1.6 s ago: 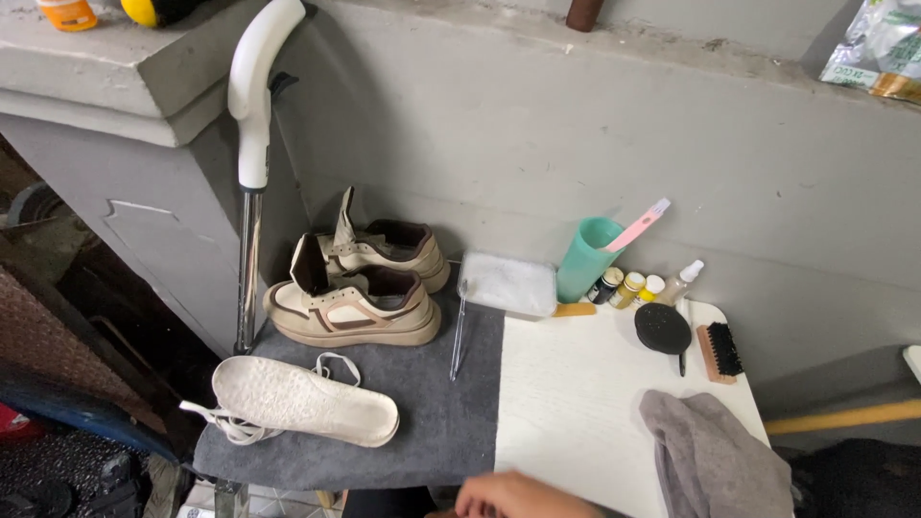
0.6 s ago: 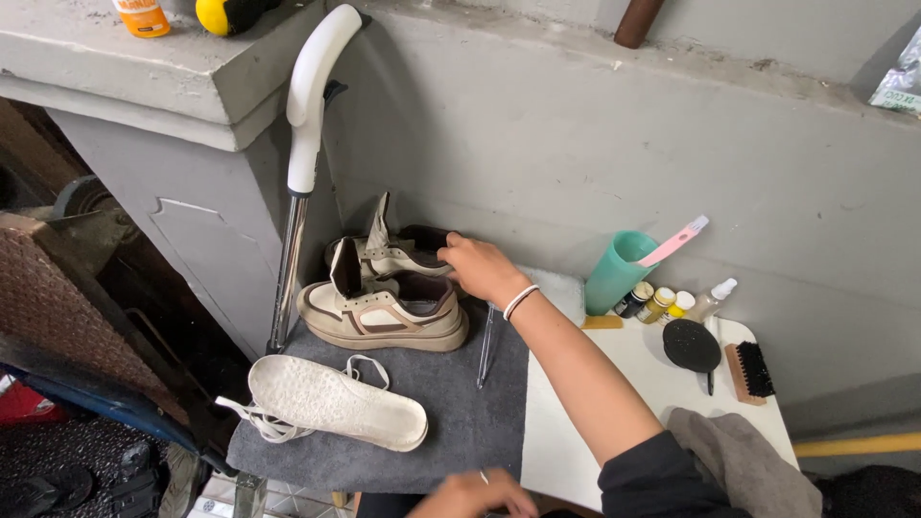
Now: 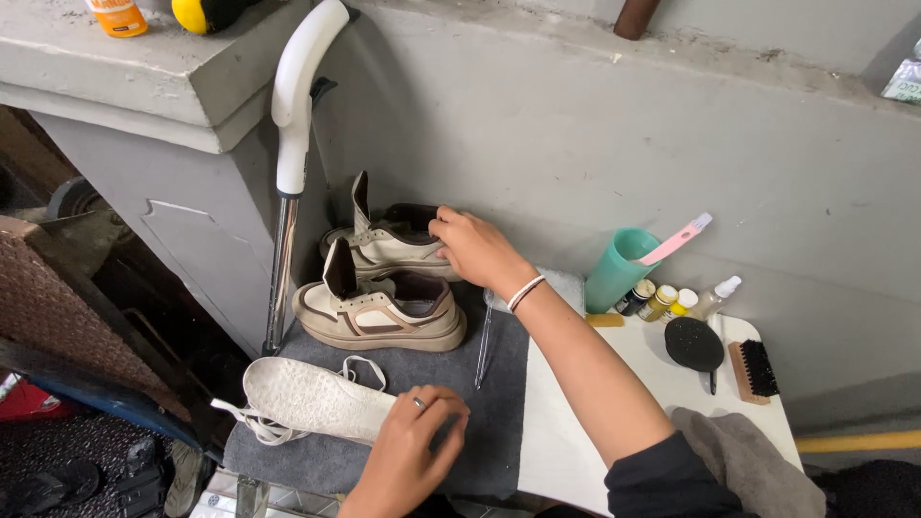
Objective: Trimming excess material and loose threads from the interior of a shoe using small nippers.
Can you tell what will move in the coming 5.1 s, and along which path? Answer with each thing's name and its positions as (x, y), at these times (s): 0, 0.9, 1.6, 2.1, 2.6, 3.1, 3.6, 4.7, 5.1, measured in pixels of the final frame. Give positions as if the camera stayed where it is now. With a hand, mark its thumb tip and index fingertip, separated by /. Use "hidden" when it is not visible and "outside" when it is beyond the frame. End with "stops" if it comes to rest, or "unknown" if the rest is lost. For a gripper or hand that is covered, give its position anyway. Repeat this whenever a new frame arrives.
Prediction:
beige and brown sneaker: (383, 315) (383, 315) (379, 314) (463, 336) (579, 397) (629, 444) (613, 434) (636, 429) (649, 430)
left hand: (460, 420)/(465, 417) (462, 460)/(468, 458) (466, 454)/(473, 447) (465, 417)/(406, 356) (539, 437)/(490, 336) (564, 473)/(558, 385) (549, 442)/(556, 399) (540, 436)/(555, 401) (562, 437)/(558, 399)
right hand: (445, 249)/(448, 250) (432, 267)/(429, 269) (414, 327)/(434, 331) (506, 384)/(507, 392) (590, 490)/(591, 489) (639, 457)/(653, 434) (604, 458)/(620, 452) (619, 461)/(622, 454) (635, 468)/(639, 457)

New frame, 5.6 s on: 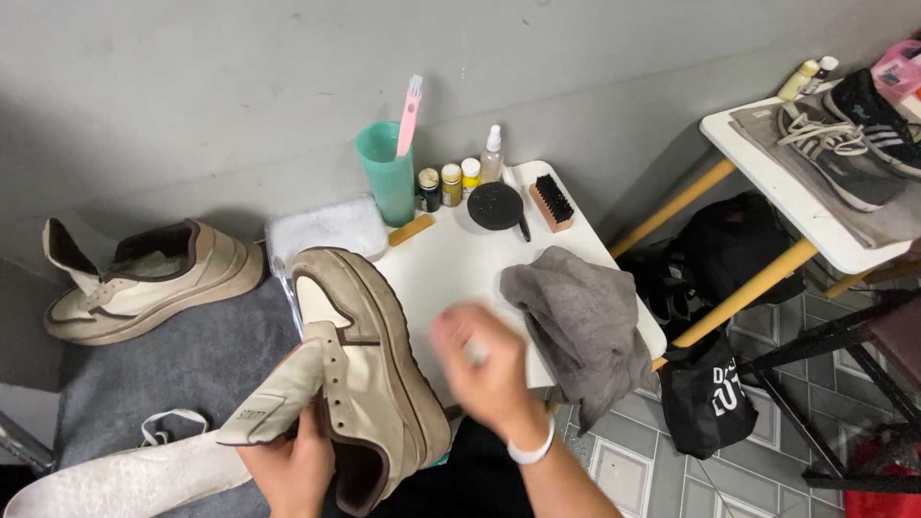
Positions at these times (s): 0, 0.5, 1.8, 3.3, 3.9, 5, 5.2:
beige and brown sneaker: (366, 377) (379, 384) (378, 374) (396, 329) (409, 318) (417, 317) (416, 314)
left hand: (310, 387)/(302, 366) (324, 385)/(320, 377) (326, 379)/(320, 369) (364, 358)/(355, 314) (403, 335)/(383, 294) (363, 330)/(381, 316) (390, 353)/(401, 318)
right hand: (439, 331)/(437, 333) (464, 265)/(478, 239) (521, 230)/(545, 183) (439, 346)/(444, 318) (448, 338)/(453, 317) (481, 351)/(449, 308) (480, 345)/(451, 306)

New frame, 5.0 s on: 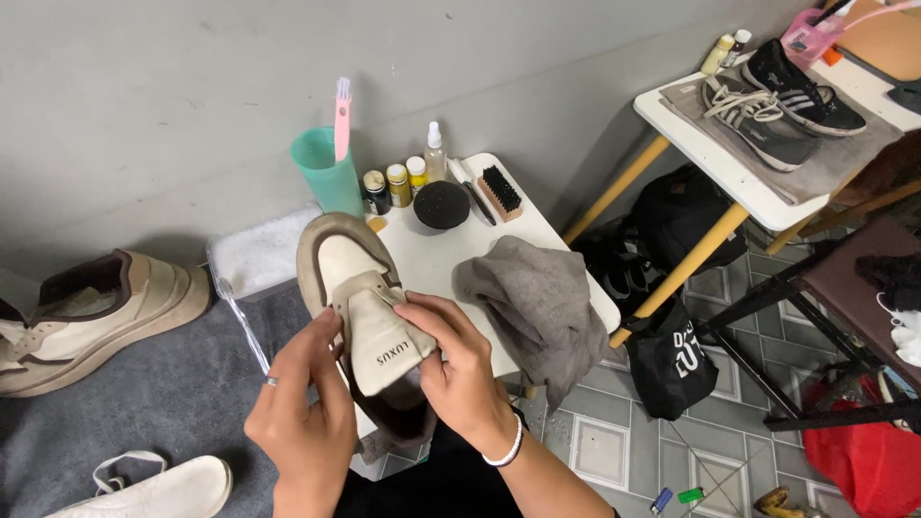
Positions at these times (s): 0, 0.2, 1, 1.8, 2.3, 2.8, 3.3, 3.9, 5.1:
beige and brown sneaker: (367, 319) (365, 317) (356, 323) (350, 333) (352, 354) (362, 363) (373, 355) (376, 353) (366, 355)
left hand: (310, 340)/(328, 323) (340, 359)/(348, 322) (320, 352)/(327, 323) (353, 356)/(331, 321) (311, 337)/(317, 361) (317, 348)/(333, 359) (336, 336)/(336, 316) (363, 344)/(314, 302) (349, 340)/(350, 317)
right hand: (437, 345)/(399, 307) (435, 339)/(401, 304) (411, 332)/(395, 319) (415, 326)/(411, 320) (403, 332)/(410, 326) (404, 322)/(406, 318) (408, 314)/(409, 308) (462, 305)/(451, 304) (653, 327)/(687, 305)

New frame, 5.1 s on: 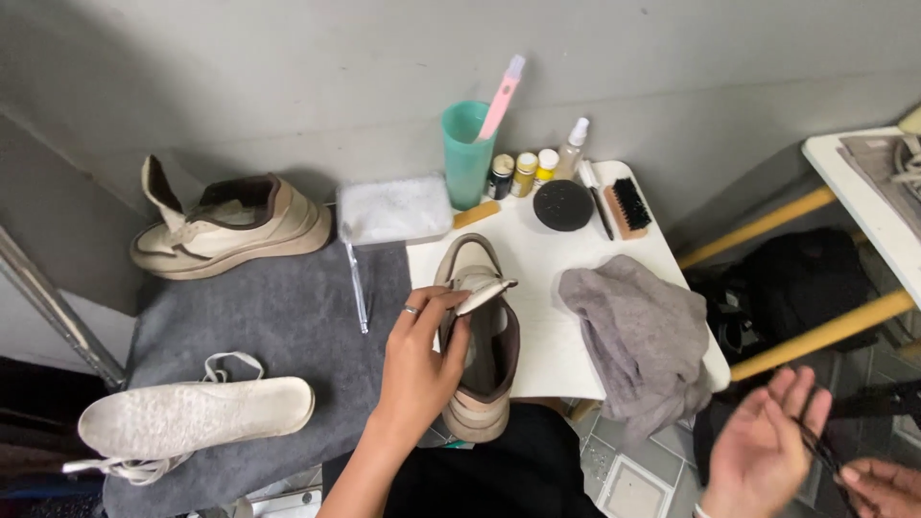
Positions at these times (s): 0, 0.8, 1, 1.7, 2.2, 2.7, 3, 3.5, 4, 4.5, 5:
beige and brown sneaker: (478, 338) (468, 316) (468, 316) (474, 324) (481, 321) (495, 328) (497, 323) (512, 319) (506, 338) (466, 378) (455, 360)
small black thread nippers: (823, 452) (575, 380) (524, 379) (586, 329) (592, 343) (575, 333) (566, 325) (568, 316) (559, 335) (545, 351) (534, 352)
left hand: (460, 317)/(467, 295) (490, 345)/(483, 323) (519, 365)/(527, 342) (509, 370)/(501, 357) (540, 341)/(490, 369) (495, 338)/(456, 362) (481, 335)/(445, 359) (521, 335)/(487, 359) (474, 333)/(488, 331) (465, 292)/(473, 294) (451, 247)/(440, 269)
right hand: (775, 403)/(823, 392) (551, 371)/(540, 408) (506, 392)/(520, 430) (594, 345)/(567, 329) (586, 350)/(575, 338) (576, 347)/(570, 330) (568, 341)/(563, 324) (565, 332)/(555, 312) (507, 364)/(537, 327) (515, 361)/(510, 347) (500, 361)/(498, 349)

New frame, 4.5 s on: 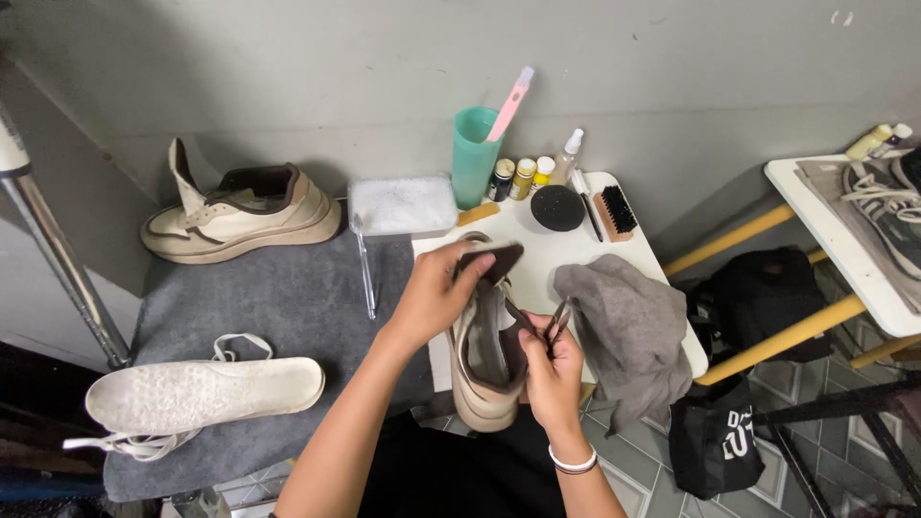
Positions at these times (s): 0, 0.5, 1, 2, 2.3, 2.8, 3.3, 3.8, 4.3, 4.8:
beige and brown sneaker: (486, 338) (475, 323) (481, 318) (473, 301) (482, 311) (486, 301) (489, 306) (494, 298) (502, 274) (488, 282)
small black thread nippers: (555, 324) (547, 322) (518, 225) (509, 223) (521, 221) (524, 217) (528, 225) (528, 223) (524, 225) (516, 229)
left hand: (490, 257)/(495, 262) (472, 223)/(461, 243) (485, 246)/(486, 245) (485, 241)/(475, 249) (485, 246)/(477, 255) (489, 244)/(478, 255) (487, 248)/(477, 259) (501, 238)/(494, 229) (515, 217)/(493, 235) (497, 228)/(490, 235)
right hand: (527, 332)/(523, 320) (515, 331)/(512, 320) (511, 227)/(495, 224) (506, 232)/(498, 230) (509, 226)/(503, 227) (506, 233)/(502, 230) (505, 239)/(504, 238) (507, 233)/(507, 238) (507, 231)/(503, 232) (506, 233)/(499, 232)

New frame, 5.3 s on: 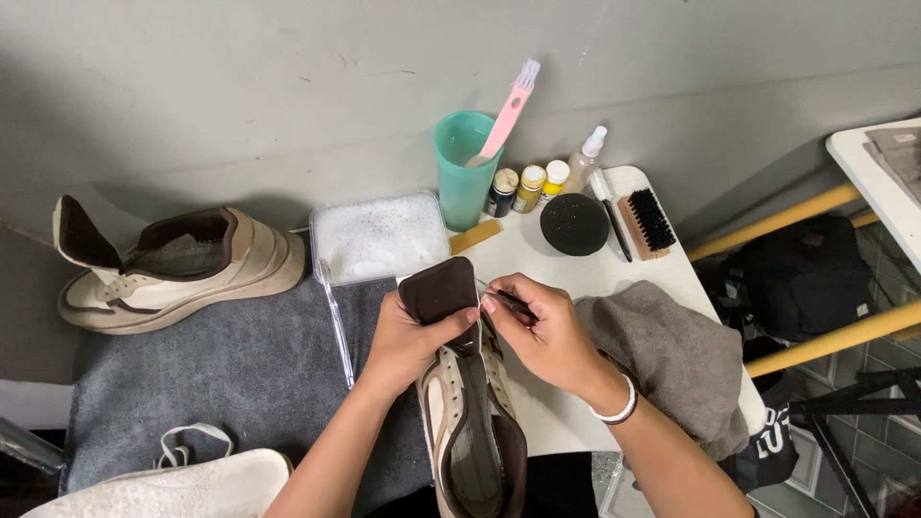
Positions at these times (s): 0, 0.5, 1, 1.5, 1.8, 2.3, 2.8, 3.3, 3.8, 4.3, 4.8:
small black thread nippers: (505, 299) (506, 293) (514, 312) (500, 325) (498, 324) (496, 323) (498, 322) (521, 307) (555, 302) (573, 385) (622, 486)
right hand: (490, 304)/(483, 306) (491, 299)/(482, 295) (521, 332)/(503, 313) (501, 337)/(483, 319) (499, 335)/(482, 324) (499, 335)/(482, 324) (506, 337)/(487, 324) (484, 312)/(482, 305) (540, 296)/(528, 316) (542, 383)/(543, 400) (581, 490)/(587, 501)

